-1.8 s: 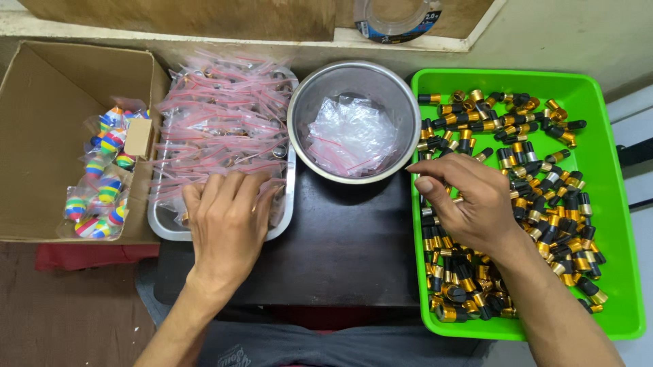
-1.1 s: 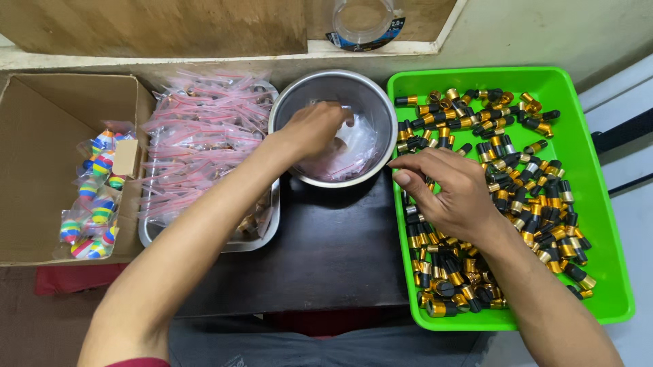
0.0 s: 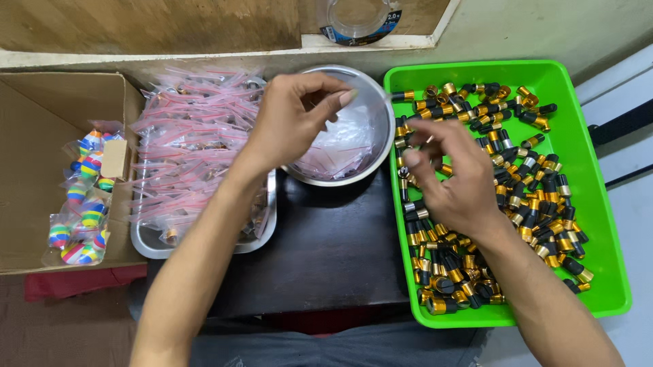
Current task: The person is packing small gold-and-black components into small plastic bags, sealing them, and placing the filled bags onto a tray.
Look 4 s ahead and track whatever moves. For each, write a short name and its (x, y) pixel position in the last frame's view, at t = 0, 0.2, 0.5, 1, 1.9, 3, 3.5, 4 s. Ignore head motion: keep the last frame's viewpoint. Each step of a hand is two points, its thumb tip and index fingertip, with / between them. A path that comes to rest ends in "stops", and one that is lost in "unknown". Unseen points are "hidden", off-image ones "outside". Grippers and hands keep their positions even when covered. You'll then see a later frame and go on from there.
small clear zip bag: (352, 114) (392, 128) (386, 140) (369, 170) (371, 166) (349, 175) stops
left hand: (351, 99)/(355, 91) (360, 114)/(365, 105) (370, 144)/(371, 135) (358, 164)/(361, 162) (352, 161)/(359, 158) (371, 181)/(357, 144) (371, 183)/(354, 149) (371, 186)/(352, 143)
right hand: (410, 150)/(409, 125) (422, 137)/(425, 106) (408, 143)/(407, 132) (385, 160)/(386, 161) (391, 172)/(384, 162) (453, 171)/(408, 137) (466, 100)/(461, 89) (440, 109)/(432, 91)

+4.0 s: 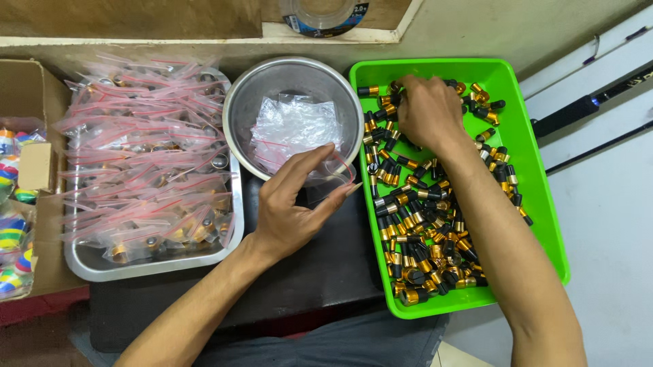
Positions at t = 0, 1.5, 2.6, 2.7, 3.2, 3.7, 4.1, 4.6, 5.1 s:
small clear zip bag: (328, 174) (344, 208) (344, 191) stops
gold-and-black cap: hidden (375, 173) (351, 196) (352, 198) (348, 199) (345, 200) (354, 197) (348, 200) (345, 202)
left hand: (351, 187)/(331, 143) (345, 197)/(373, 190) (363, 203)/(375, 191) (367, 204)/(381, 188) (355, 191)/(355, 179) (345, 184)/(346, 178) (351, 188)/(357, 180) (343, 184)/(346, 180) (337, 182)/(340, 178)
right hand: (407, 104)/(399, 86) (381, 185)/(375, 159) (378, 184)/(373, 177) (380, 180)/(374, 177) (375, 188)/(371, 183) (371, 184)/(372, 172) (364, 187)/(362, 178) (363, 186)/(361, 186) (370, 181)/(376, 183)

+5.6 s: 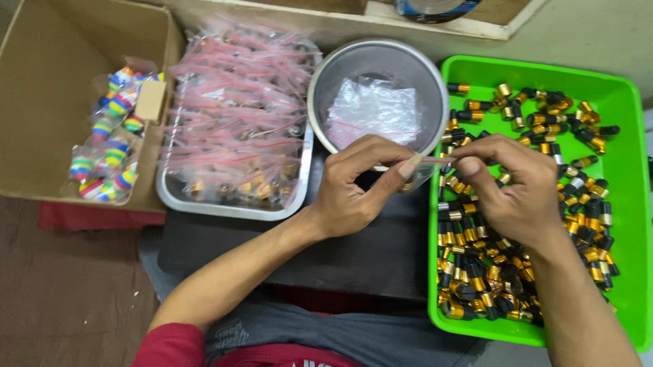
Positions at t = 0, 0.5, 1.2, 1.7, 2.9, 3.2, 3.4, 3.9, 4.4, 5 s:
small clear zip bag: (420, 172) (270, 187) stops
gold-and-black cap: (410, 181) (263, 195) (261, 190) (261, 190) hidden hidden hidden hidden hidden hidden
small clear zip bag: hidden hidden hidden hidden hidden (362, 99) (404, 117) (425, 171) (417, 176) (416, 179)
left hand: (410, 166)/(418, 161) (251, 184)/(258, 181) (263, 220)/(246, 215) (268, 217)/(246, 200) (335, 114)/(342, 113) (360, 98)/(349, 100) (409, 105)/(413, 109) (451, 185)/(457, 118) (426, 165)/(429, 157) (419, 160)/(424, 170)
right hand: (461, 158)/(454, 159) (454, 155)/(451, 156) (448, 157)/(448, 157) (448, 158)/(446, 158) (453, 162)/(454, 161) (452, 164)/(455, 161) (458, 160)/(460, 141) (449, 160)/(444, 158) (442, 155)/(436, 151) (434, 162)/(436, 179)

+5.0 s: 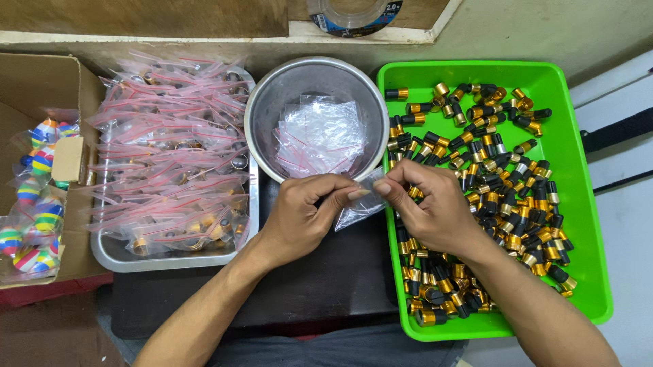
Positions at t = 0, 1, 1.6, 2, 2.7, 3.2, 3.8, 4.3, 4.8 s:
small clear zip bag: (361, 202) (361, 203) (352, 204) (364, 205) (352, 193) (347, 194) (352, 205) (363, 211) (365, 226)
gold-and-black cap: (441, 90) (441, 90) (441, 90) (441, 90) (441, 90) (441, 90) (444, 101) (425, 154) (394, 201)
left hand: (359, 184)/(366, 193) (360, 188)/(367, 196) (374, 213)/(372, 171) (381, 212)/(378, 176) (368, 200)/(363, 168) (365, 201)/(353, 162) (376, 217)/(362, 174) (383, 225)/(378, 179) (370, 232)/(394, 212)
right hand: (377, 181)/(382, 197) (379, 191)/(381, 185) (379, 198)/(367, 199) (372, 214)/(358, 200) (408, 202)/(375, 174) (454, 89)/(451, 78) (441, 108)/(443, 94) (431, 156)/(433, 135) (402, 216)/(401, 190)

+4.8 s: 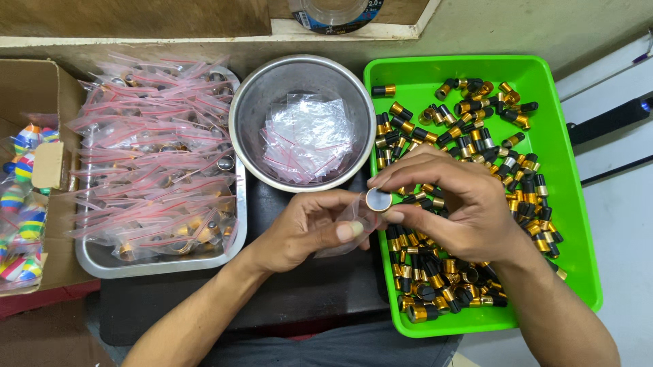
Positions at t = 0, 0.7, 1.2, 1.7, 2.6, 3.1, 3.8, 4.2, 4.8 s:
small clear zip bag: (350, 224) (348, 216) (358, 197) (359, 201) (358, 205) (352, 216) (344, 209) (325, 205) (136, 287)
gold-and-black cap: (379, 199) (337, 232) (352, 207) (362, 205) (354, 208) (352, 223) (341, 217) (277, 239) (160, 279)
left hand: (354, 231)/(379, 209) (339, 208)/(377, 204) (366, 215)/(384, 198) (357, 211)/(356, 190) (346, 200)/(351, 194) (350, 209)/(355, 202) (338, 203)/(346, 195) (320, 200)/(319, 181) (133, 274)/(129, 263)
right hand: (385, 213)/(383, 188) (368, 226)/(359, 200) (383, 193)/(383, 187) (381, 201)/(380, 192) (375, 198)/(373, 183) (359, 210)/(362, 205) (377, 196)/(385, 198) (363, 189)/(361, 186) (195, 252)/(184, 252)

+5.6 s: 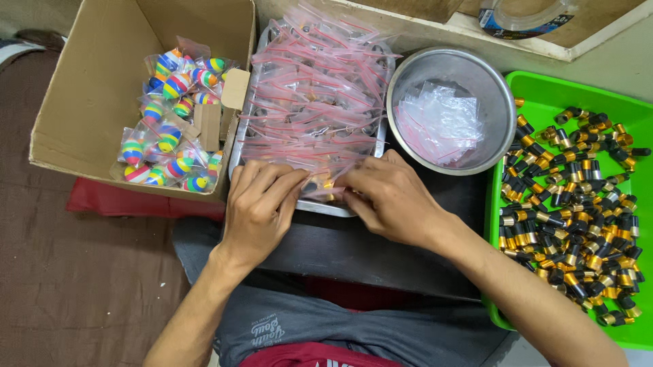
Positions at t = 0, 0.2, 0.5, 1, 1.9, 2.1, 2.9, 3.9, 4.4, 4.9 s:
small clear zip bag: (324, 186) (328, 184) (329, 187) (332, 184) (373, 181) stops
gold-and-black cap: (328, 187) (330, 190) (331, 193) (332, 185) hidden hidden (350, 190) stops
small clear zip bag: hidden hidden hidden hidden hidden hidden (490, 142) (480, 203) (497, 201) (508, 189)
left hand: (302, 178)/(309, 174) (301, 179)/(308, 171) (304, 193)/(296, 184) (327, 220)/(328, 197) (422, 201)/(407, 188) (461, 195)/(449, 181) (507, 120)/(504, 118) (488, 201)/(481, 167) (499, 193)/(498, 200) (504, 179)/(508, 188)
right hand: (342, 193)/(338, 190) (352, 196)/(347, 188) (349, 194)/(348, 175) (341, 222)/(334, 200) (478, 113)/(467, 95) (468, 121)/(456, 88) (497, 157)/(497, 158) (510, 180)/(501, 176) (520, 177)/(521, 202) (579, 179)/(545, 153)

